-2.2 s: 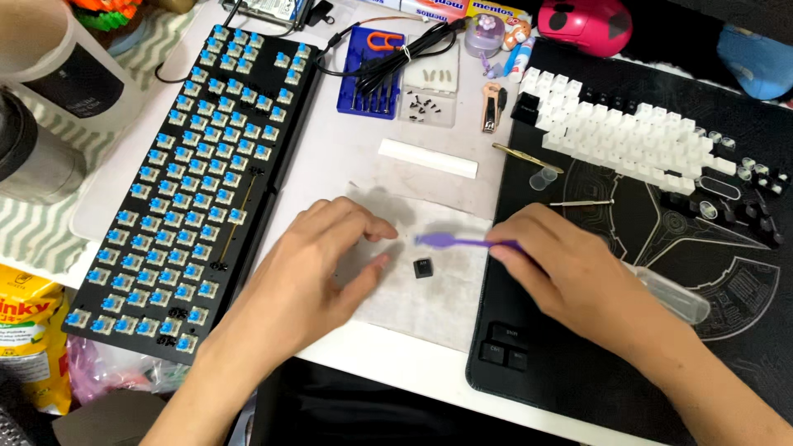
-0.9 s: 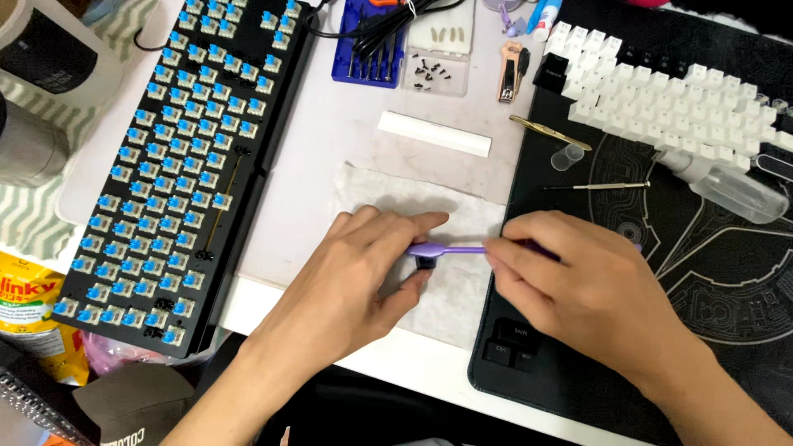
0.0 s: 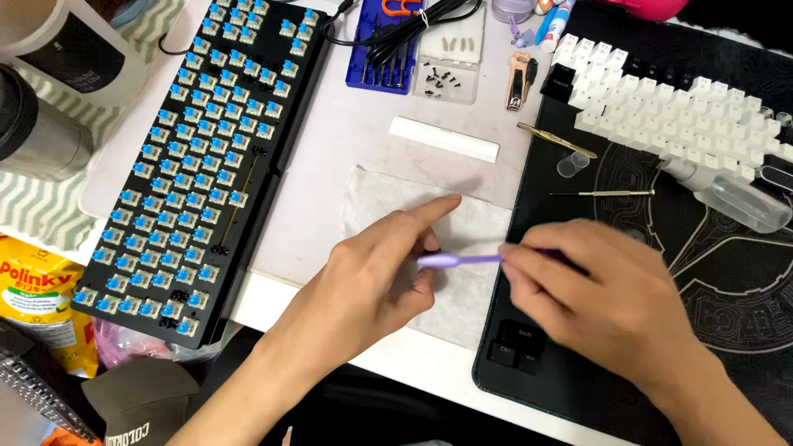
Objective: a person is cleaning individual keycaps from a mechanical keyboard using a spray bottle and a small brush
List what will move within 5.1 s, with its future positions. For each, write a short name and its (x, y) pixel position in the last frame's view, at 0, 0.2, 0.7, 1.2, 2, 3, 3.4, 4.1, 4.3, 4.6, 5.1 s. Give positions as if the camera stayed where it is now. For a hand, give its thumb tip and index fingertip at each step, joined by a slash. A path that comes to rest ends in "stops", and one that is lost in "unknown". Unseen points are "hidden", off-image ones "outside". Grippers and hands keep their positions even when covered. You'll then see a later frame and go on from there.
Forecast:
purple toothbrush: (506, 258) (502, 267) (514, 254) (513, 263) (558, 232) stops
white spacebar keycap: (444, 139) (444, 139) (444, 139) (444, 139) (444, 139) (444, 139) (444, 139) (444, 139) (447, 141) (445, 140) (630, 317)
black square keycap: (425, 256) (430, 259) (436, 245) (437, 236) (496, 294) (578, 343) (601, 357) (563, 384) stops
left hand: (421, 279)/(454, 199) (421, 281)/(447, 192) (431, 269)/(415, 168) (434, 264)/(424, 189) (495, 313)/(490, 235) (555, 403)/(581, 329) (511, 293)/(521, 237) (406, 128)/(448, 93) (414, 128)/(445, 95) (419, 143)/(449, 103) (585, 323)/(696, 263)
right hand: (507, 257)/(506, 253) (501, 266)/(502, 258) (521, 250)/(519, 246) (521, 254)/(518, 250) (518, 320)/(509, 294) (593, 310)/(569, 281) (615, 373)/(601, 334) (559, 399)/(581, 336) (555, 399)/(580, 336) (562, 396)/(586, 342) (650, 387)/(708, 354)

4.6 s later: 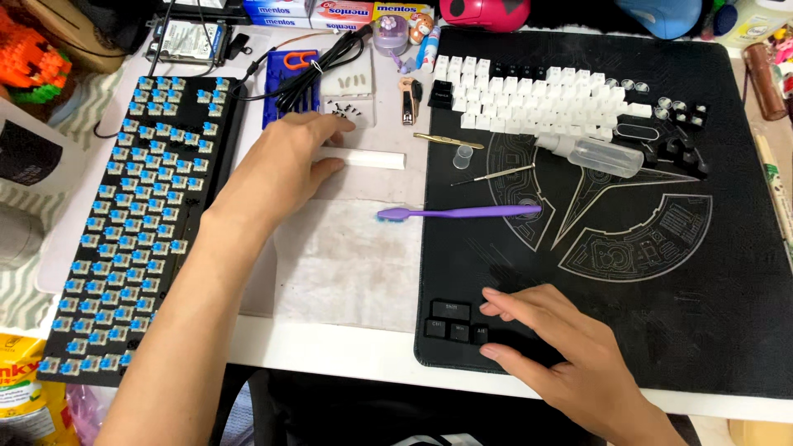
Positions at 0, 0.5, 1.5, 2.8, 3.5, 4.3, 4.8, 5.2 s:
clear spray bottle: (592, 155) (592, 155) (592, 155) (587, 154) (643, 159) (475, 249) (467, 245) (464, 249)
white spacebar keycap: (357, 159) (516, 264) (537, 343) (546, 358) stops
black square keycap: hidden hidden hidden hidden (606, 143) (469, 215) (378, 262) (378, 262)
left hand: (331, 165)/(347, 127) (472, 275)/(516, 202) (477, 360)/(495, 295) (429, 281)/(436, 250) (424, 248)/(430, 231) (344, 268)/(350, 244) (338, 283)/(343, 251) (335, 243)/(362, 215)
right hand: (484, 347)/(485, 293) (535, 314)/(559, 272) (544, 358)/(543, 322) (574, 170)/(567, 131) (618, 162)/(624, 136) (446, 266)/(441, 242) (427, 278)/(402, 219) (435, 274)/(411, 218)

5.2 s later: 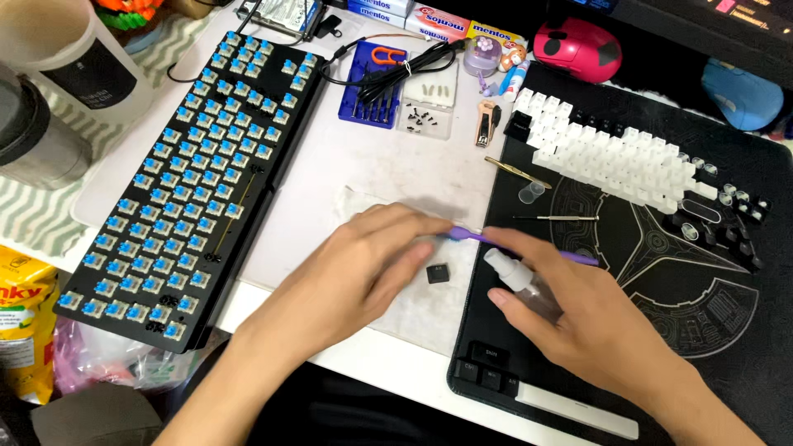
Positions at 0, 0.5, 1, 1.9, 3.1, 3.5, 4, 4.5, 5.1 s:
purple toothbrush: (514, 245) (514, 245) (514, 245) (514, 245) (514, 245) (514, 245) (514, 245) (514, 245) (477, 282)
clear spray bottle: (523, 282) (495, 295) (575, 282) (711, 223) (503, 268) (568, 277) (628, 285) (645, 298) (675, 212)
black square keycap: (437, 274) (437, 274) (437, 274) (437, 274) (437, 274) (437, 274) (437, 274) (419, 273) (407, 267)
left hand: (429, 248)/(457, 227) (420, 236)/(475, 212) (416, 254)/(461, 224) (433, 249)/(436, 232) (391, 256)/(416, 242) (404, 295)/(442, 244) (426, 294)/(441, 246) (416, 283)/(438, 224) (408, 284)/(394, 201)
right hand: (496, 302)/(484, 240) (485, 299)/(456, 260) (545, 297)/(549, 240) (666, 243)/(692, 232) (471, 288)/(467, 221) (466, 302)/(439, 266) (612, 314)/(616, 258) (604, 290)/(608, 252) (489, 287)/(478, 262)

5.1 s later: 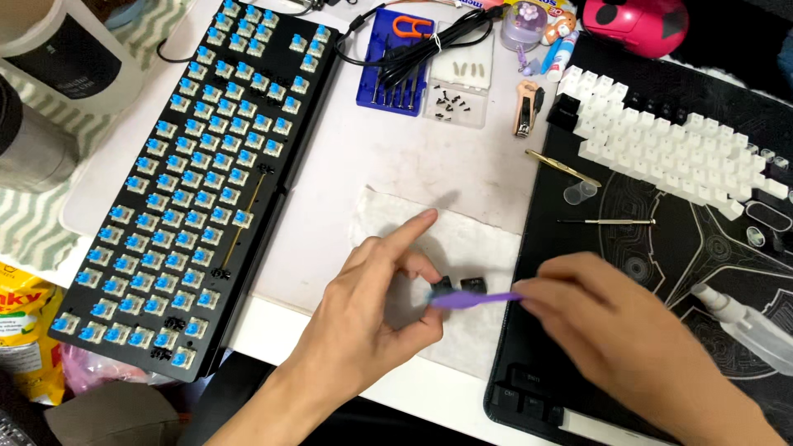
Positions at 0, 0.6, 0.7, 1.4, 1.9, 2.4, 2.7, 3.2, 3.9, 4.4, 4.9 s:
purple toothbrush: (515, 296) (509, 284) (505, 296) (514, 295) (522, 292) (533, 284) (538, 278) (528, 290) (580, 255) (610, 248) (592, 265)
black square keycap: (441, 287) (430, 296) (431, 293) (429, 288) (432, 277) (430, 269) (439, 280) (439, 291) (444, 283) stops
black square keycap: (473, 286) (473, 286) (473, 286) (473, 286) (473, 286) (473, 286) (473, 286) (473, 286) (473, 286) (475, 286) (467, 271)
left hand: (444, 309)/(430, 216) (434, 310)/(428, 219) (432, 312)/(422, 215) (435, 306)/(429, 217) (438, 304)/(416, 210) (434, 301)/(417, 222) (436, 301)/(421, 213) (435, 314)/(443, 216) (452, 306)/(465, 252) (483, 300)/(476, 278) (477, 291)/(474, 266)
right hand: (535, 311)/(523, 282) (515, 300)/(512, 284) (517, 301)/(512, 284) (523, 298)/(519, 284) (532, 296)/(526, 286) (537, 290)/(533, 281) (542, 286)/(535, 276) (535, 300)/(528, 289) (590, 258)/(587, 251) (619, 249)/(615, 245) (595, 271)/(592, 260)

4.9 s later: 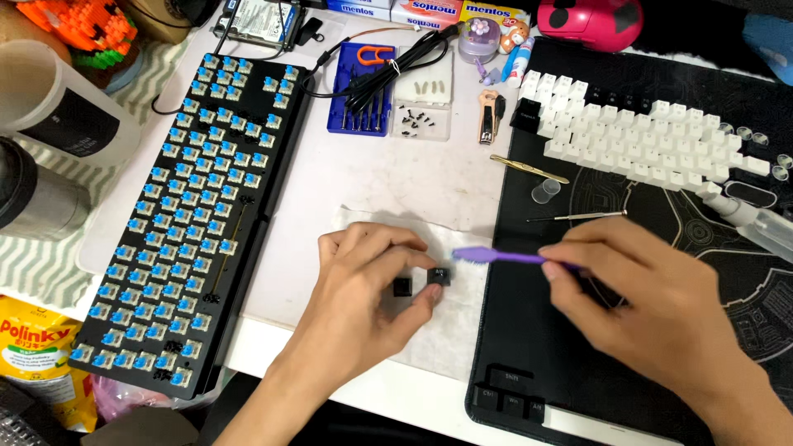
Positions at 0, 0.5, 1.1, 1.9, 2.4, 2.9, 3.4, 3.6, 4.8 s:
purple toothbrush: (540, 259) (520, 272) (510, 284) (522, 268) (518, 283) (510, 272) (486, 263) (524, 269) (524, 269)
black square keycap: (401, 286) (401, 286) (401, 286) hidden hidden hidden hidden hidden (431, 299)
black square keycap: (437, 276) (441, 282) (440, 274) (435, 266) (439, 265) (412, 249) (451, 293) (475, 319) outside
left hand: (439, 293)/(435, 271) (439, 298)/(437, 269) (434, 293)/(428, 235) (425, 288)/(431, 258) (421, 276)/(429, 266) (397, 258)/(404, 245) (443, 310)/(448, 279) (471, 337)/(477, 300) (427, 323)/(434, 300)
right hand: (548, 265)/(544, 255) (528, 282)/(521, 272) (523, 286)/(517, 281) (530, 275)/(526, 269) (527, 288)/(525, 280) (519, 279)/(517, 269) (492, 318)/(494, 276) (492, 361)/(496, 325) outside

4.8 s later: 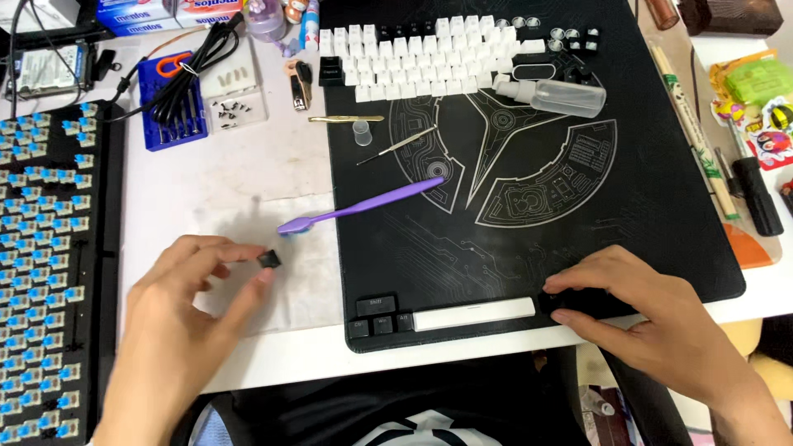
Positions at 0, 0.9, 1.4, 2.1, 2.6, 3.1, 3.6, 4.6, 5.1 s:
clear spray bottle: (553, 95) (553, 95) (553, 95) (553, 95) (553, 95) (562, 150) (555, 112) (413, 242) (375, 205)
black square keycap: (269, 259) (462, 287) (573, 303) (569, 301) (565, 300) (565, 300) (565, 300) hidden hidden
white cleaning wipe: (275, 266) (275, 266) (280, 260) (267, 217) stops
round black keycap with silver rim: hidden hidden hidden hidden hidden hidden hidden (266, 241) (212, 218)
left hand: (268, 280)/(270, 258) (470, 300)/(472, 292) (243, 277)/(243, 243) (245, 307)/(239, 271) (313, 268)/(318, 247) (316, 239)/(326, 222) (316, 243)/(330, 228) (247, 262)/(241, 234) (226, 236)/(214, 209)
right hand: (563, 319)/(545, 289) (605, 329)/(606, 319) (575, 322)/(570, 301) (578, 312)/(575, 271) (553, 160)/(548, 134) (531, 162)/(524, 125) (530, 111)/(525, 92) (291, 221)/(309, 256) (281, 226)/(257, 156)

